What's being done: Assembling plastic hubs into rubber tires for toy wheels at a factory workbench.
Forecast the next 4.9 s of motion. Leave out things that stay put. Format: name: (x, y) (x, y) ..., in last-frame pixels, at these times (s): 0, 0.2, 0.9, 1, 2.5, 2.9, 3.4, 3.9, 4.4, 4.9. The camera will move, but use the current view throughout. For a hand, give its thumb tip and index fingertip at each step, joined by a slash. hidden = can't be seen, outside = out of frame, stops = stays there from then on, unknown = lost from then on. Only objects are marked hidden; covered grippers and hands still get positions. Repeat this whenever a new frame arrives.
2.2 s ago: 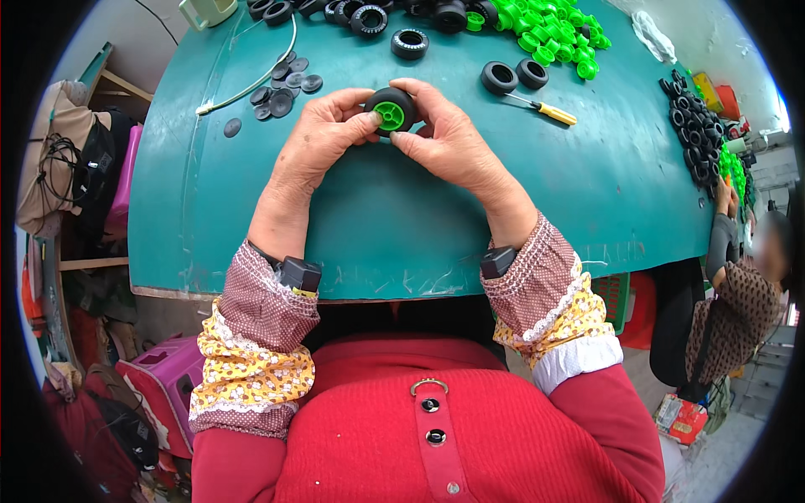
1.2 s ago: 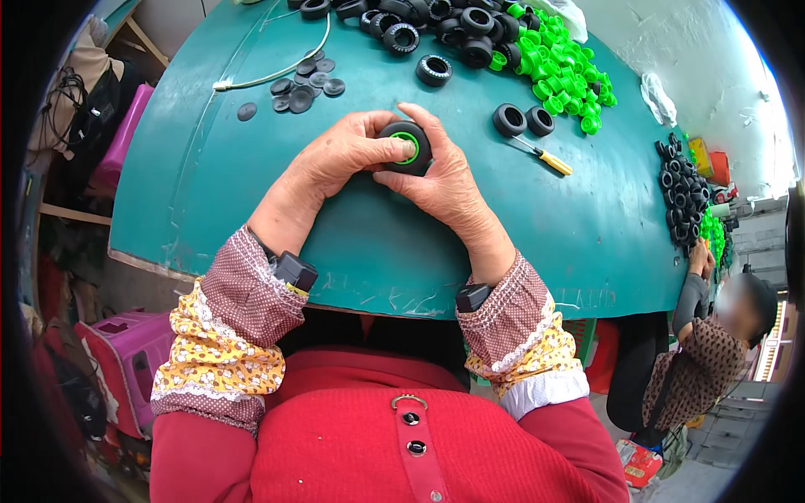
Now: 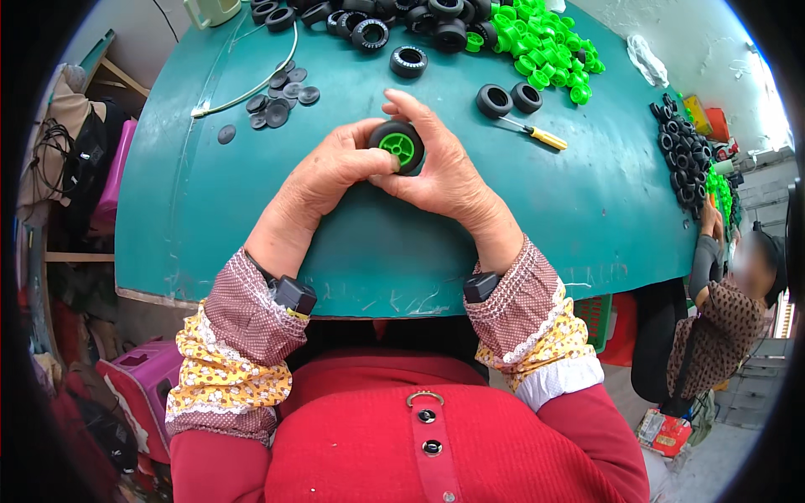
black toy wheel with green hub: (396, 148) (393, 141) (397, 154) (395, 152) (384, 135) (375, 135) (338, 116) (350, 109) stops
yellow-handled screwdriver: (538, 133) (538, 133) (538, 133) (538, 133) (538, 133) (538, 133) (535, 129) (544, 161) (422, 167) (397, 142)
left hand: (398, 148)/(409, 139) (400, 145)/(409, 137) (409, 154)/(421, 147) (407, 150)/(421, 143) (383, 130)/(383, 118) (349, 85)/(386, 109) (310, 77)/(370, 103) (374, 116)/(371, 104) (371, 115)/(368, 95) (371, 123)/(372, 96)
right hand: (380, 174)/(395, 90) (378, 178)/(399, 81) (382, 178)/(384, 128) (382, 175)/(385, 126) (395, 134)/(391, 109) (391, 129)/(388, 104) (545, 129)/(552, 108) (540, 133)/(526, 122) (406, 117)/(382, 108) (386, 138)/(380, 113)

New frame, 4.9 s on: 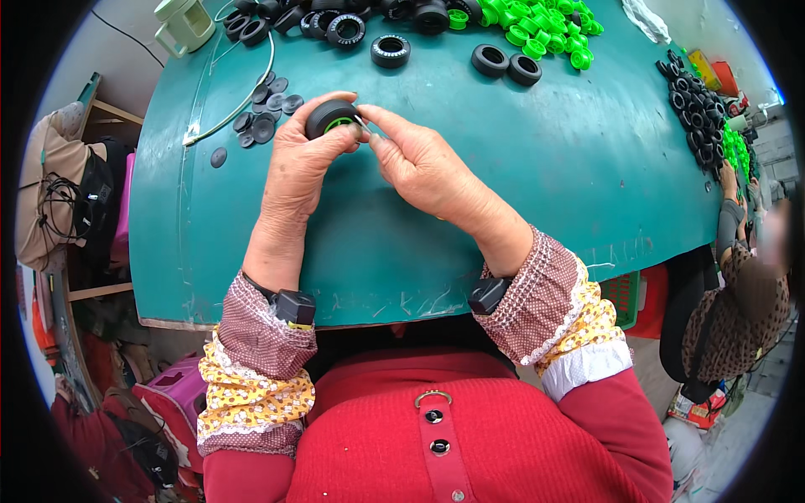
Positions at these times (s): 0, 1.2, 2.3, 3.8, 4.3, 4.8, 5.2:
black toy wheel with green hub: (333, 122) (356, 143) (351, 128) (373, 143) (376, 145) (391, 140) (436, 157)
yellow-handled screwdriver: (384, 145) hidden hidden (501, 123) stops
left hand: (356, 127)/(354, 98) (360, 142)/(362, 119) (370, 129)/(356, 106) (367, 118)/(389, 117) (391, 151)/(393, 129) (377, 130)/(387, 138) (358, 112)/(371, 124)
right hand: (374, 140)/(365, 115) (401, 169)/(390, 151) (391, 156)/(384, 122) (374, 181)/(371, 111) (375, 172)/(365, 121) (371, 165)/(382, 116) (415, 187)/(432, 129)

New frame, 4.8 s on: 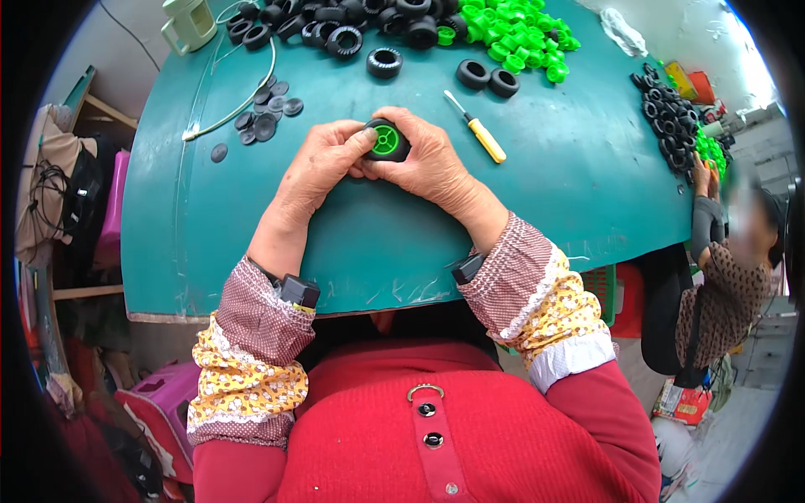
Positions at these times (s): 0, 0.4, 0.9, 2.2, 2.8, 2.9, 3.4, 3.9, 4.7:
black toy wheel with green hub: (386, 141) (427, 157) (628, 280) hidden hidden hidden hidden hidden hidden
black rubber tire with white lettering: (384, 63) (384, 63) (384, 63) (384, 63) (384, 63) (390, 62) (353, 120) (378, 132) (370, 122)
left hand: (374, 131)/(381, 140) (358, 114)/(367, 127) (340, 110)/(349, 115) (359, 128)/(365, 138) (374, 74)/(371, 50) (394, 70)/(391, 44) (336, 103)/(351, 108) (374, 116)/(387, 115) (358, 102)/(379, 108)
right hand: (367, 163)/(379, 119) (407, 183)/(424, 132) (615, 280)/(646, 269) (412, 121)/(413, 115) (430, 109)/(432, 107) (431, 108)/(433, 107) (453, 90)/(451, 89) (506, 64)/(530, 75) (392, 117)/(382, 103)

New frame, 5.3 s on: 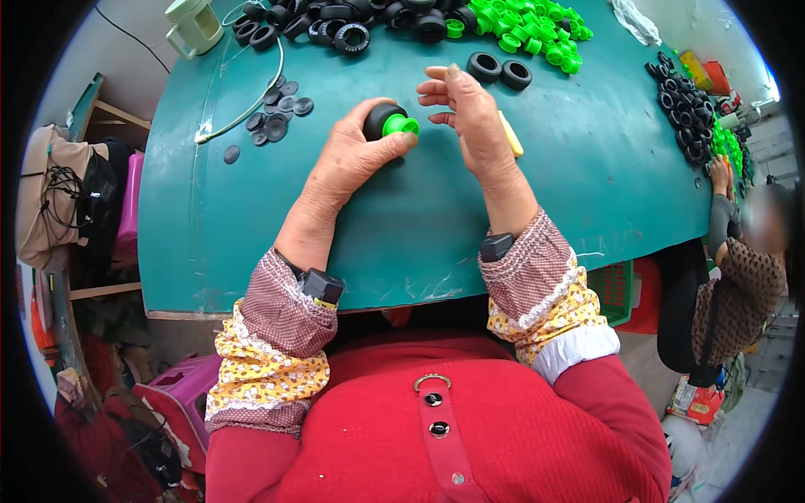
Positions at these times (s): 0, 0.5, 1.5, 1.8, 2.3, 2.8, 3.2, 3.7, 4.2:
black rubber tire with white lettering: (384, 123) (392, 126) (384, 115) (384, 121) (387, 128) (367, 117) stops
green plastic hub: (400, 128) (404, 126) (387, 117) (389, 123) (393, 131) (372, 115) (374, 120) stops
left hand: (414, 138)/(398, 110) (404, 157)/(399, 95) (390, 126)/(390, 108) (401, 131)/(399, 128) (411, 145)/(409, 149) (383, 110)/(385, 109) (390, 127)/(393, 124) (396, 134)/(399, 128) (394, 122)/(394, 125)
right hand: (457, 65)/(426, 75) (397, 52)/(373, 78) (409, 109)/(393, 102) (399, 104)/(382, 105) (400, 100)/(385, 123) (386, 85)/(365, 98) (388, 93)/(372, 109) (380, 96)/(363, 113) (388, 90)/(372, 113)

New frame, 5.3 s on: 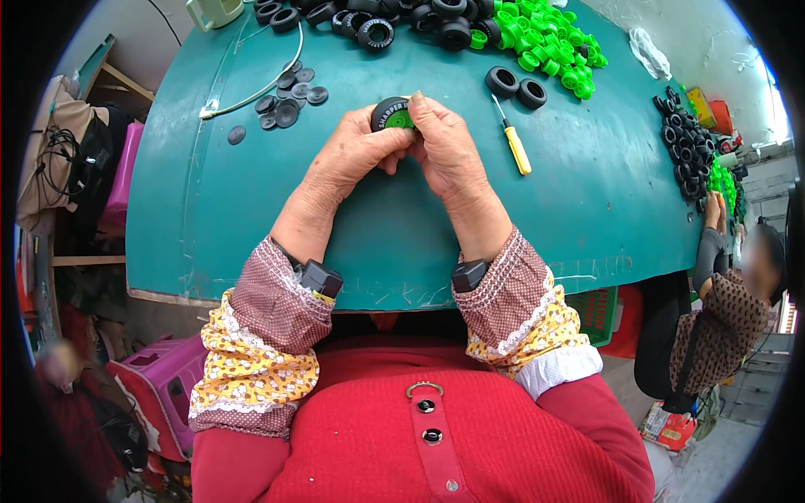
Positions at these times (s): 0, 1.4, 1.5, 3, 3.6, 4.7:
black rubber tire with white lettering: (395, 118) (401, 117) (398, 120) (388, 103) (388, 113) (404, 109)
green plastic hub: (399, 121) (406, 122) (403, 123) (388, 103) (386, 114) (408, 110)
left hand: (415, 132)/(410, 135) (423, 132)/(414, 130) (421, 132)/(412, 131) (370, 90)/(378, 93) (383, 101)/(392, 102) (403, 105)/(399, 96)
right hand: (417, 92)/(395, 112) (418, 92)/(402, 109) (414, 93)/(400, 108) (406, 94)/(386, 113) (392, 104)/(392, 112) (418, 91)/(401, 101)

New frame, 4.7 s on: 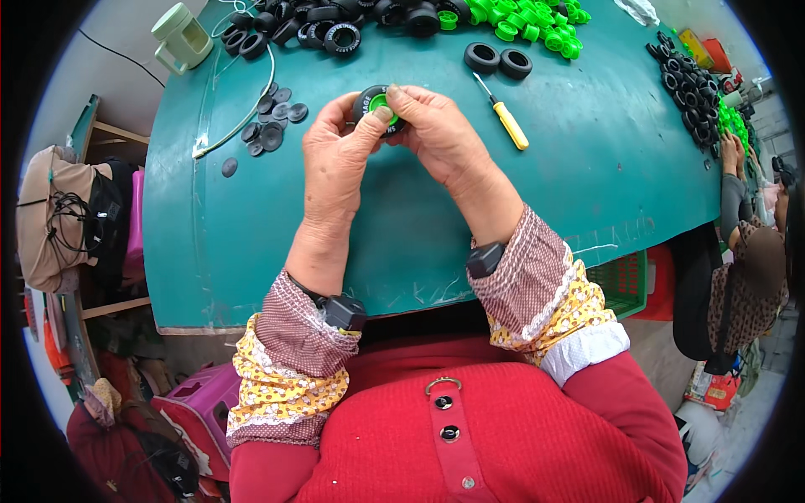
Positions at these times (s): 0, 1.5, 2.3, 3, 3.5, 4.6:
yellow-handled screwdriver: (503, 113) (503, 113) (503, 113) (503, 113) (449, 124) (388, 137)
black rubber tire with white lettering: (379, 109) (362, 108) (371, 104) (342, 113) (320, 107) (337, 119)
green plastic hub: (382, 109) (360, 107) (371, 104) (350, 106) (321, 107) (340, 124)
left hand: (375, 106)/(372, 97) (350, 102)/(352, 97) (370, 112)/(375, 104) (320, 104)/(337, 97) (327, 106)/(332, 85) (358, 124)/(355, 97)
right hand: (387, 88)/(375, 102) (373, 103)/(374, 100) (378, 102)/(374, 100) (394, 141)/(400, 96) (440, 113)/(440, 98) (372, 127)/(361, 100)

